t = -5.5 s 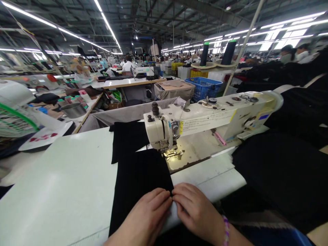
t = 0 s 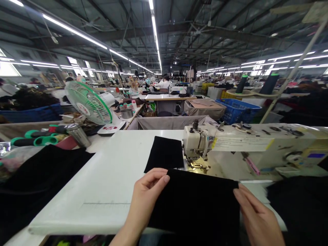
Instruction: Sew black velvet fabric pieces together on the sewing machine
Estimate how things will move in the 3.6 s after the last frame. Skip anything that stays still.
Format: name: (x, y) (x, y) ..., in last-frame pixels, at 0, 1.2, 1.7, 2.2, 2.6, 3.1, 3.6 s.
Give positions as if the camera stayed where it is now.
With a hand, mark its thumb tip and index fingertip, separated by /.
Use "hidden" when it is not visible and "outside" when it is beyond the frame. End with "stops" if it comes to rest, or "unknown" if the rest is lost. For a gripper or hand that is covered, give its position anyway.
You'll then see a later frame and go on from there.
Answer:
black velvet fabric piece: (195, 207) (194, 200) (195, 198) (168, 199) (176, 206) (174, 197) (178, 193)
left hand: (169, 176)/(169, 180) (166, 173)/(158, 172) unknown
right hand: (233, 191)/(229, 187) (233, 187)/(232, 183) (230, 180)/(230, 181) (209, 238)/(207, 230) (216, 235)/(209, 237) (211, 220)/(202, 221) (210, 220)/(201, 218)

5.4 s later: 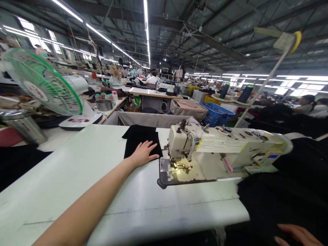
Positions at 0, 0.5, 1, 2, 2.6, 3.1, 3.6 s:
black velvet fabric piece: hidden (294, 215) (319, 218) (221, 123) (169, 214) (164, 193) (174, 209)
left hand: (159, 156)/(157, 145) (160, 165)/(163, 158) (203, 206)/(202, 169) unknown

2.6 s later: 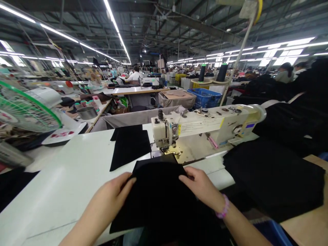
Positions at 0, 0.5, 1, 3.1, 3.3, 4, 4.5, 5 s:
black velvet fabric piece: (159, 197) (154, 181) (153, 191) (146, 192) (137, 195) (147, 191) (149, 183) (145, 161)
left hand: (135, 182)/(131, 190) (136, 167)/(137, 167) (131, 173)/(133, 175) (125, 158)/(111, 165) (146, 155)/(141, 155) (159, 155)/(159, 155) (163, 170)/(165, 167) (160, 184)/(169, 179)
right hand: (180, 176)/(183, 182) (173, 162)/(174, 162) (189, 167)/(190, 165) (183, 178)/(185, 174) (176, 215)/(172, 218) (181, 200)/(174, 203) (181, 201)/(172, 200) (172, 180)/(167, 179)

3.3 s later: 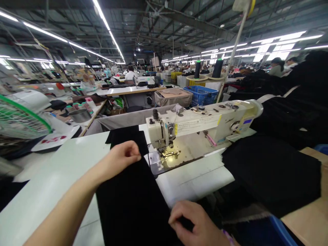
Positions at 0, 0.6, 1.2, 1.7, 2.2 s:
black velvet fabric piece: (132, 204) (144, 197) (145, 188) (141, 165) (138, 150)
left hand: (142, 159)/(136, 159) (156, 157)/(157, 156) (161, 173)/(163, 170) (158, 188)/(167, 182) (155, 166)/(162, 163)
right hand: (176, 220)/(171, 225) (181, 203)/(173, 207) (181, 204)/(171, 204) (171, 182)/(165, 182) (165, 163)/(162, 164)

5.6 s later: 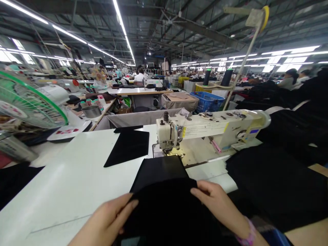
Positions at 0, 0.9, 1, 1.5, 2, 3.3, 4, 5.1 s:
black velvet fabric piece: (167, 212) (159, 191) (159, 191) (162, 192) (163, 195) (161, 192) (150, 196) (150, 190)
left hand: (139, 193)/(134, 205) (138, 169)/(139, 166) (135, 169)/(135, 169) (129, 172)/(128, 174) (128, 174)/(127, 175) (129, 175)/(118, 176) (146, 151)/(138, 152) (162, 154)/(162, 152)
right hand: (191, 189)/(194, 200) (178, 165)/(177, 164) (180, 165)/(179, 160) (190, 171)/(191, 167) (192, 172)/(193, 169) (189, 165)/(190, 167) (181, 200)/(184, 201) (185, 202)/(176, 203)

